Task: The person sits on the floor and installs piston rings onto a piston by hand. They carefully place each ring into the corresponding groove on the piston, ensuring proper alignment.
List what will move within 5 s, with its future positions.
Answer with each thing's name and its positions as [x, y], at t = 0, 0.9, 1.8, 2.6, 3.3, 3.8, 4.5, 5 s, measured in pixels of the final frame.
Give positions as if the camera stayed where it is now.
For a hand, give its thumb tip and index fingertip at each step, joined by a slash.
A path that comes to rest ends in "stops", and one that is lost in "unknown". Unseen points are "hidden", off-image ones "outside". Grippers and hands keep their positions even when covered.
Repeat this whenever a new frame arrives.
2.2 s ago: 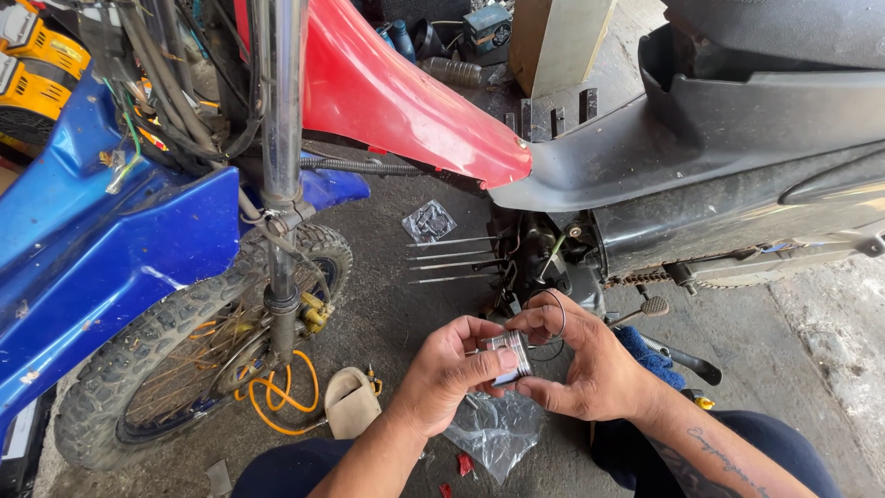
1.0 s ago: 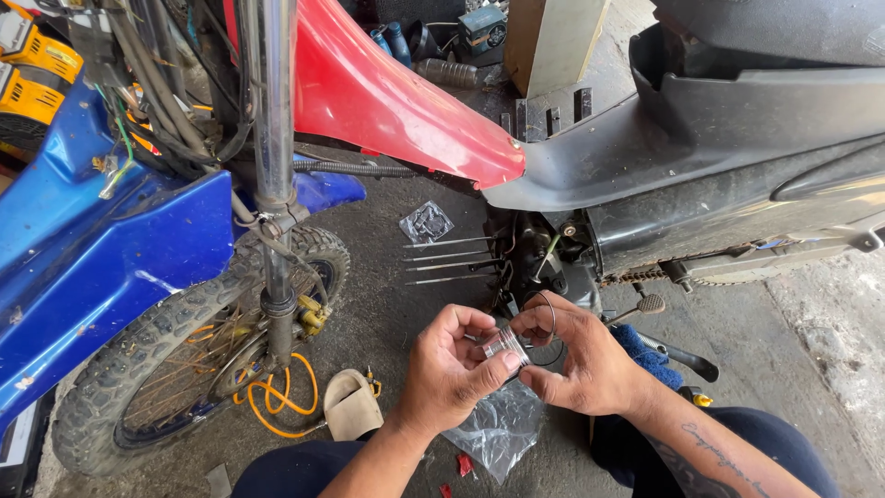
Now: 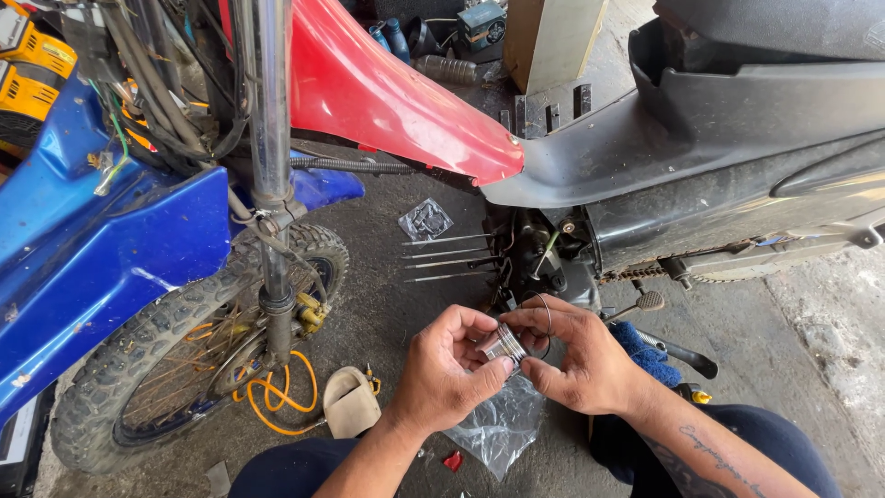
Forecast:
thin metal piston ring: [532, 321] [526, 316] [560, 290] [573, 293] [564, 299] [561, 300] [559, 304] [558, 312]
left hand: [502, 368]/[494, 333] [505, 359]/[496, 333] [502, 360]/[501, 312] [507, 366]/[503, 310] [511, 367]/[508, 316] [510, 368]/[510, 319] [499, 363]/[506, 319] [493, 355]/[501, 317]
right hand: [533, 370]/[504, 326] [534, 371]/[508, 332] [545, 316]/[523, 304] [548, 324]/[533, 315] [528, 325]/[518, 323] [527, 326]/[518, 321] [521, 330]/[518, 314] [521, 332]/[511, 325]

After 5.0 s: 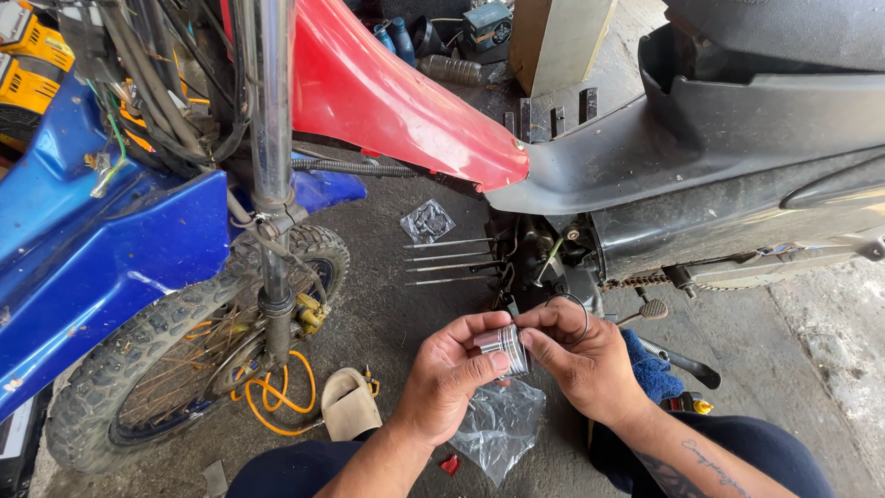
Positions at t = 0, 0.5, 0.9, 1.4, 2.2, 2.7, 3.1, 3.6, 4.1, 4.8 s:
silver piston: [502, 351] [504, 362] [510, 364] [510, 366] [507, 360] [507, 361] [509, 359] [503, 354] [496, 347] [487, 334]
thin metal piston ring: [520, 350] [524, 364] [526, 364] [529, 365] [530, 361] [531, 363] [531, 360] [529, 358] [520, 350] [512, 330]
thin metal piston ring: [564, 318] [573, 324] [574, 321] [574, 329] [569, 320] [570, 318] [572, 314] [573, 309] [556, 319] [528, 334]
left hand: [498, 361]/[507, 322] [507, 384]/[517, 333] [505, 373]/[520, 332] [507, 386]/[522, 336] [514, 389]/[521, 331] [515, 390]/[520, 333] [519, 392]/[516, 334] [510, 382]/[510, 331] [503, 370]/[506, 313] [493, 350]/[490, 310]
right hand: [526, 338]/[517, 331] [532, 350]/[526, 343] [535, 350]/[531, 343] [537, 356]/[533, 349] [535, 353]/[537, 350] [536, 351]/[533, 350] [538, 346]/[536, 346] [536, 336]/[530, 338] [534, 337]/[533, 333] [504, 368]/[512, 353]

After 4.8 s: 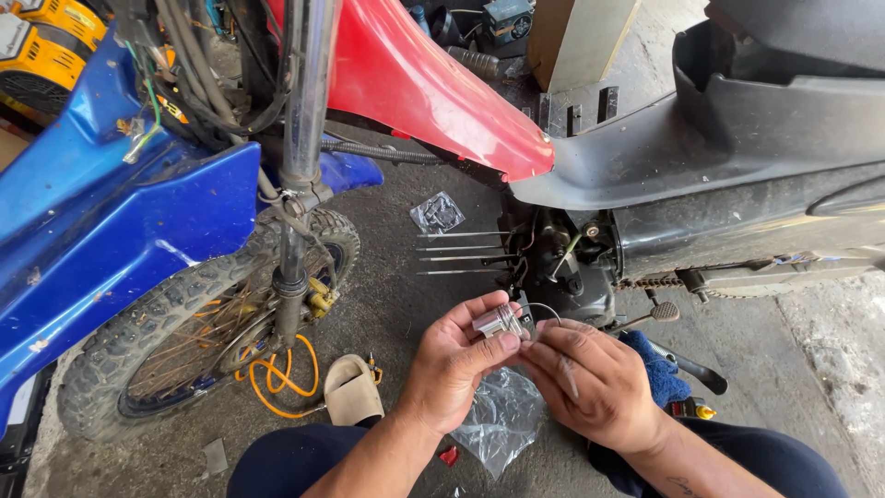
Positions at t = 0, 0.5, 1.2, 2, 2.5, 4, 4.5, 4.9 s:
thin metal piston ring: [528, 321] [529, 341] [531, 339] [518, 323] [519, 325] [520, 321] [514, 317] [508, 316]
thin metal piston ring: [545, 326] [583, 340] [591, 328] [572, 349] [568, 349] [552, 321] stops
left hand: [506, 341]/[503, 301] [503, 347]/[504, 304] [513, 353]/[509, 301] [512, 350]/[503, 295] [516, 351]/[507, 294] [508, 346]/[509, 297] [499, 337]/[505, 298] [488, 329]/[498, 291]
right hand: [518, 359]/[528, 345] [545, 356]/[543, 347] [554, 353]/[550, 350] [537, 365]/[535, 358] [529, 368]/[534, 358] [550, 332]/[544, 340] [544, 331]/[541, 335] [536, 332]/[535, 339]

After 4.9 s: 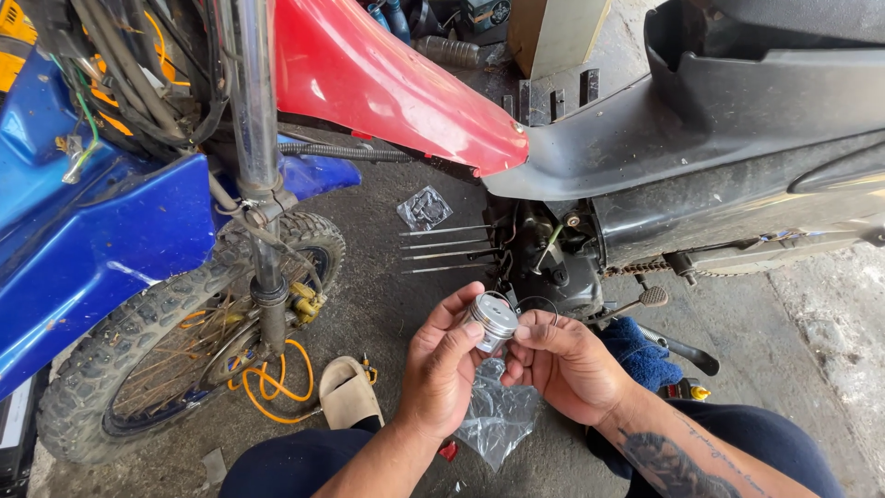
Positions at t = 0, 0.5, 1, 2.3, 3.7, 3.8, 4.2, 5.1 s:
silver piston: [489, 321] [489, 320] [501, 324] [490, 320] [475, 337] [473, 337] [453, 357] [449, 377]
thin metal piston ring: [536, 320] [539, 317] [543, 299] [536, 310] [526, 320] [526, 321] [528, 334] [523, 369]
left hand: [472, 332]/[483, 292] [488, 332]/[493, 290] [493, 339]/[501, 295] [476, 326]/[486, 288] [453, 307]/[492, 308] [450, 309]/[483, 309] [444, 319]/[462, 327] [448, 332]/[463, 345]
right hand: [524, 331]/[523, 338] [521, 331]/[517, 334] [530, 312]/[531, 328] [524, 320]/[516, 327] [509, 335]/[498, 335] [508, 334]/[500, 338] [486, 377]/[493, 369] [472, 410]/[504, 404]

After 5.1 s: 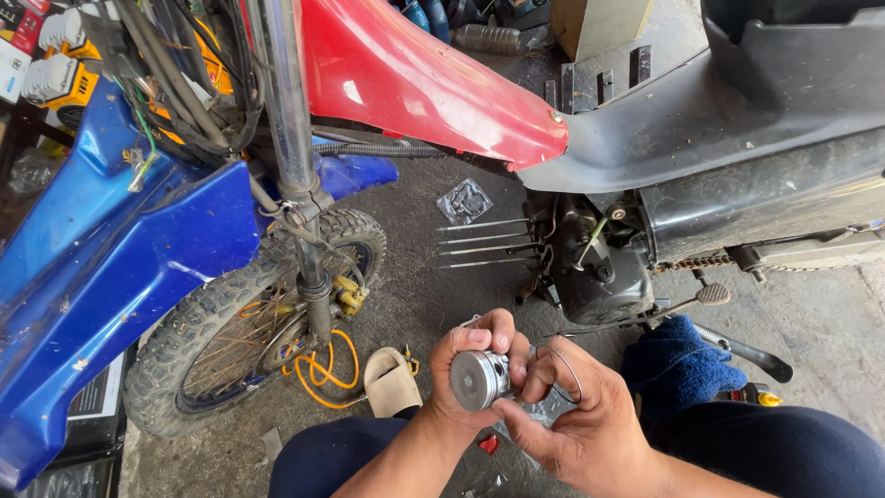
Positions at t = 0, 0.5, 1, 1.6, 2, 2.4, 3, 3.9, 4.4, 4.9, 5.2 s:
silver piston: [480, 379] [481, 392] [482, 385] [496, 349] [502, 348] [507, 345] [476, 373] [507, 365] [529, 368] [542, 319] [538, 321]
thin metal piston ring: [557, 373] [554, 385] [561, 358] [579, 327] [589, 310] [585, 321] [578, 340] [575, 318] [575, 306] [584, 309] [589, 311]
left hand: [479, 333]/[495, 347] [486, 348]/[500, 362] [486, 340]/[502, 355] [449, 287]/[509, 328] [475, 297]/[517, 325] [480, 310]/[522, 329] [472, 309]/[499, 355] [460, 287]/[530, 346] [477, 293]/[552, 344] [516, 324]/[535, 304] [511, 324]/[538, 309]
right hand: [503, 413]/[536, 410] [502, 424]/[546, 423] [512, 405]/[555, 407] [615, 283]/[613, 344] [592, 309]/[561, 315] [599, 292]/[599, 358] [587, 308]/[580, 340] [595, 320]/[574, 309] [549, 391]/[547, 355] [622, 261]/[586, 300] [636, 255]/[641, 322]

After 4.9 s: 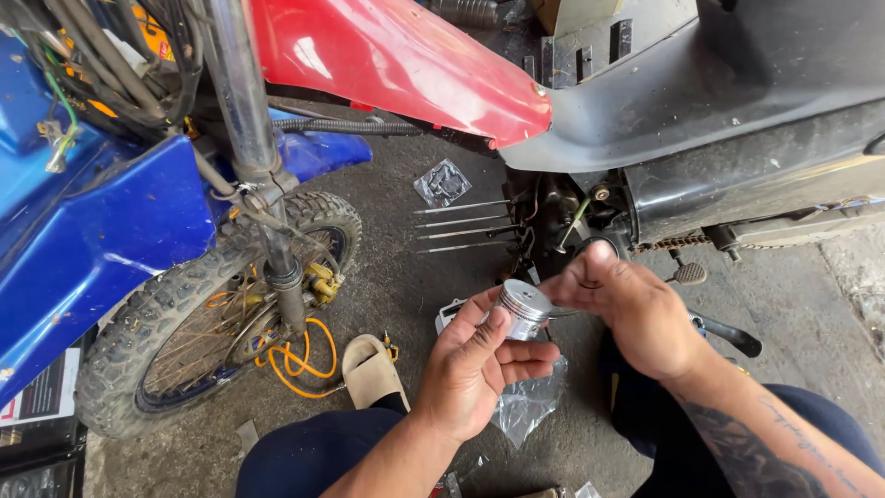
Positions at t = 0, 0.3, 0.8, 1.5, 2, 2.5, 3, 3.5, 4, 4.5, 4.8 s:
silver piston: [521, 310] [518, 312] [514, 318] [516, 330] [512, 334] [524, 348] [512, 349] [506, 361] [507, 371] stops
thin metal piston ring: [564, 299] [570, 301] [580, 304] [570, 315] [597, 339] [562, 333] [535, 336] [528, 348] [529, 363] stops
left hand: [495, 317]/[515, 294] [489, 316]/[518, 299] [501, 339]/[511, 285] [498, 345]/[520, 299] [490, 348]/[514, 301] [518, 358]/[531, 312] [540, 350]/[535, 331] [525, 357]/[515, 338] [528, 379]/[516, 336] [519, 388]/[515, 335] [518, 391]/[519, 337]
right hand: [604, 248]/[567, 289] [618, 242]/[622, 311] [554, 342]/[581, 293] [567, 320]/[571, 285] [593, 268]/[585, 279] [570, 262]/[564, 278] [550, 296]/[535, 286] [550, 343]/[546, 348] stops

